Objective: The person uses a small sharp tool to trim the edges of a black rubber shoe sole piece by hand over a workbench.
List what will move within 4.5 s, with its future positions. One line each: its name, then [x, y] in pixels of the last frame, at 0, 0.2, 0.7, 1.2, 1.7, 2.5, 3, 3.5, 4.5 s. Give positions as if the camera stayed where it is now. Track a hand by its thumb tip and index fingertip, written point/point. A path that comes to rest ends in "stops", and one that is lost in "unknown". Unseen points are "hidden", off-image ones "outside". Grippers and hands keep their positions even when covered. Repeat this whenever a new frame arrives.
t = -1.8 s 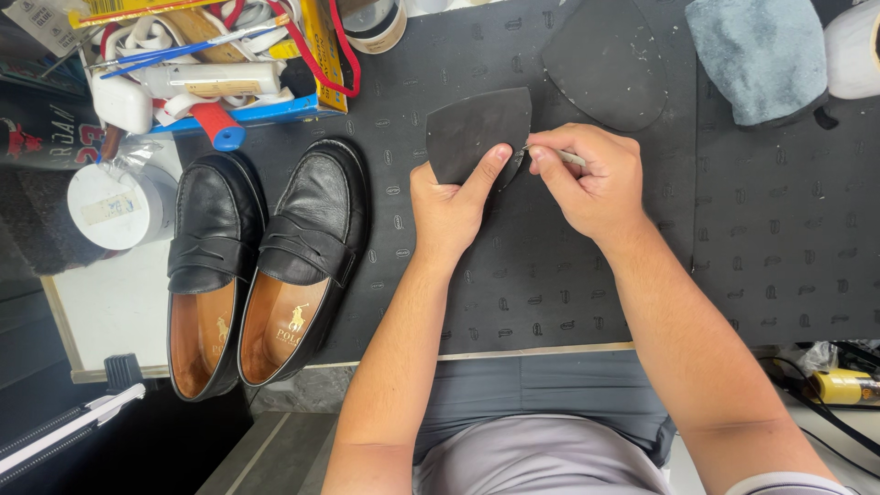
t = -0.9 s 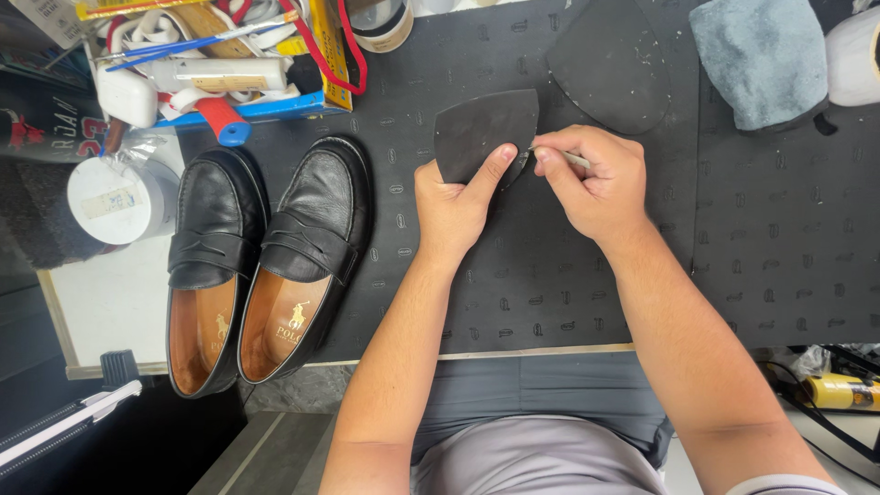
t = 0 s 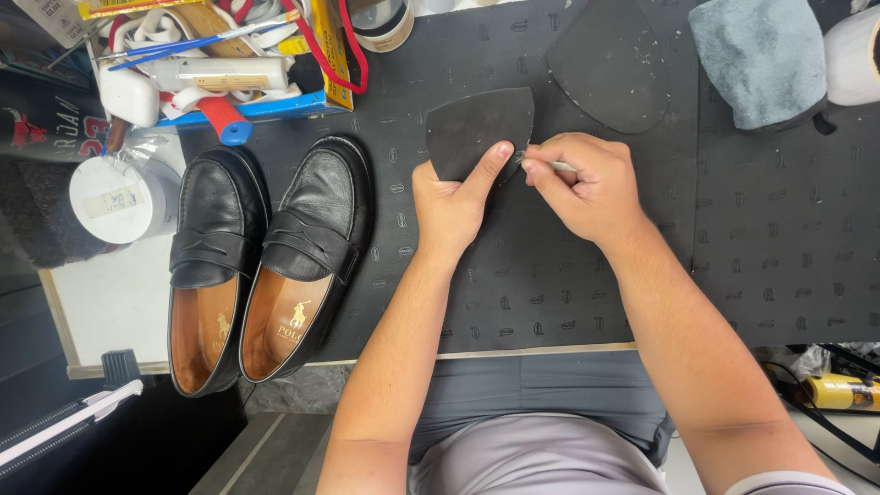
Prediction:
black rubber sole piece: [478, 136] [481, 133] [487, 139] [486, 138] [483, 138] [486, 138] [487, 149] [519, 164] [516, 160]
small trimming knife: [560, 166] [570, 160] [570, 164] [570, 163] [569, 165] [570, 164] [575, 158] [577, 164] [584, 202]
left hand: [503, 148]/[504, 147] [503, 148]/[504, 149] [507, 150]/[507, 155] [507, 150]/[508, 152] [509, 149]/[507, 148] [506, 148]/[507, 147] [509, 167]/[511, 150] [519, 174]/[514, 159] [532, 179]/[523, 173]
right hand: [528, 161]/[526, 157] [536, 146]/[531, 136] [537, 155]/[532, 155] [538, 154]/[534, 152] [540, 159]/[537, 159] [539, 154]/[535, 150] [546, 161]/[551, 159] [549, 165]/[540, 158] [543, 183]/[541, 168]

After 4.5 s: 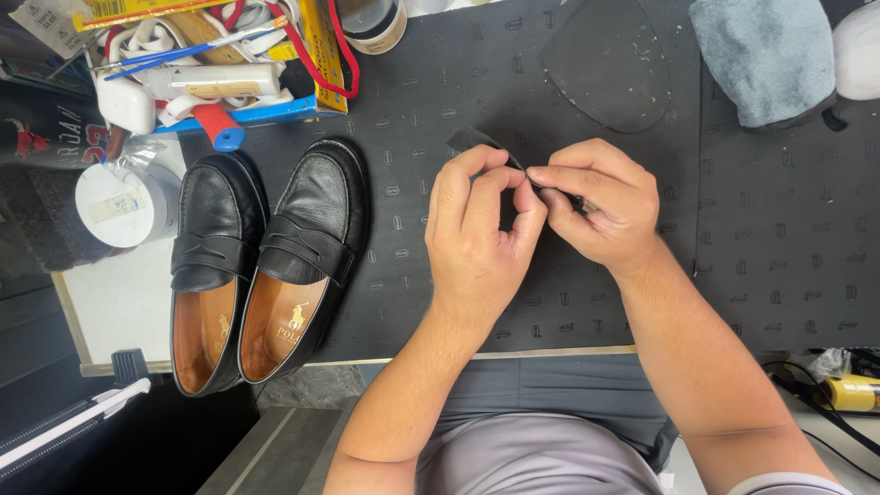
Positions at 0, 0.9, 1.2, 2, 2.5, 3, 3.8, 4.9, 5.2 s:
small trimming knife: [580, 203] [567, 208] [581, 192] [566, 221] [565, 209] [573, 200] [575, 199] [580, 203] [570, 207]
left hand: [525, 181]/[514, 176] [510, 184]/[507, 177] [514, 194]/[506, 193] [502, 185]/[499, 180] [507, 178]/[502, 167] [512, 179]/[507, 174] [511, 161]/[507, 165] [531, 181]/[520, 173] [521, 184]/[512, 184]
right hand: [539, 184]/[535, 170] [525, 190]/[519, 179] [535, 179]/[531, 160] [531, 186]/[516, 179] [521, 194]/[514, 180] [527, 191]/[518, 172] [525, 181]/[525, 165] [537, 174]/[539, 166] [532, 179]/[531, 169]

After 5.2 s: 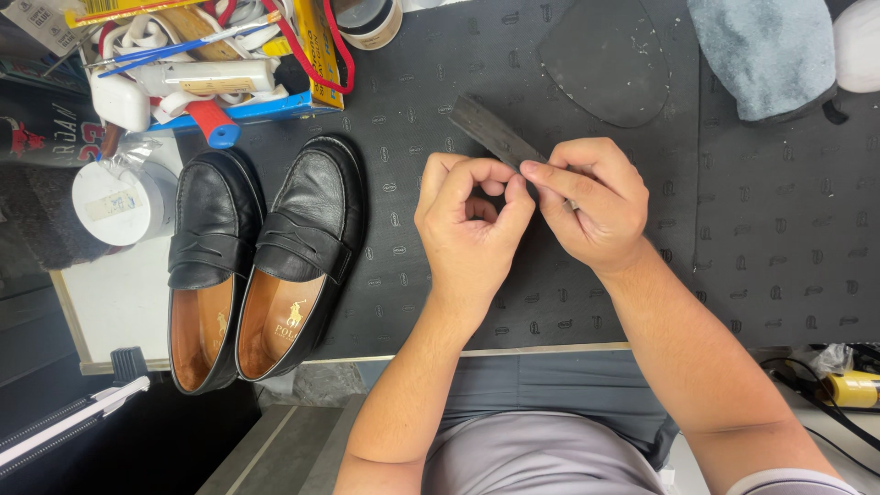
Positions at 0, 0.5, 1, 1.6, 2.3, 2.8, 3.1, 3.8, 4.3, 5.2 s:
black rubber sole piece: [512, 150] [505, 155] [513, 157] [509, 157] [505, 152] [512, 144] [510, 156] [523, 172] [530, 154] [533, 160]
small trimming knife: [572, 203] [550, 210] [578, 191] [577, 191] [577, 193] [584, 179] [577, 189] [588, 172] [555, 161] [553, 159]
left hand: [522, 180]/[512, 180] [503, 184]/[500, 187] [513, 181]/[509, 179] [520, 175]/[508, 169] [522, 176]/[514, 180] [525, 163]/[512, 154] [518, 168]/[508, 171] [515, 190]/[499, 165] [507, 163]/[509, 142] [516, 168]/[517, 157]
right hand: [534, 174]/[531, 165] [533, 183]/[513, 173] [532, 177]/[532, 160] [532, 175]/[528, 163] [524, 177]/[525, 162] [540, 171]/[538, 151] [531, 176]/[525, 162] [550, 178]/[539, 160] [546, 164]/[554, 151] [533, 165]/[541, 153]

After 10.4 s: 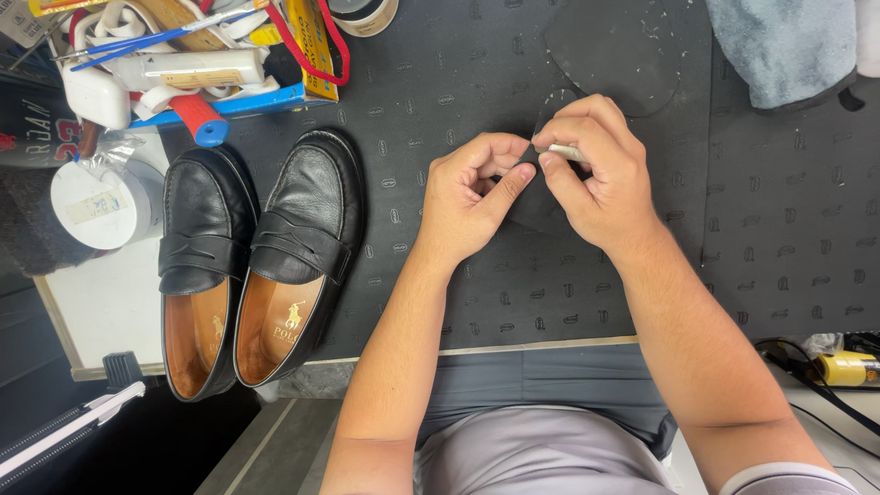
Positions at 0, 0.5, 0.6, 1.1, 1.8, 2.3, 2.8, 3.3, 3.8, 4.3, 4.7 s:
black rubber sole piece: [539, 168] [538, 168] [537, 168] [536, 168] [540, 168] [541, 168] [539, 168] [538, 168] [545, 167] [546, 173] [563, 153]
small trimming knife: [564, 151] [564, 152] [562, 152] [560, 150] [563, 148] [566, 147] [567, 154] [564, 150] [573, 145] [634, 136] hidden
left hand: [531, 166]/[529, 150] [529, 164]/[527, 150] [528, 164]/[529, 150] [528, 164]/[526, 150] [529, 164]/[530, 150] [530, 165]/[531, 151] [529, 164]/[530, 152] [528, 167]/[528, 152] [531, 167]/[532, 155] [508, 150]/[518, 135] [516, 147]/[501, 122]
right hand: [544, 153]/[540, 143] [545, 157]/[541, 140] [545, 157]/[540, 142] [540, 152]/[537, 142] [545, 149]/[541, 139] [550, 145]/[546, 138] [546, 158]/[545, 139] [544, 154]/[541, 141] [554, 141]/[552, 133] [584, 138]/[631, 74] [552, 165]/[549, 151]

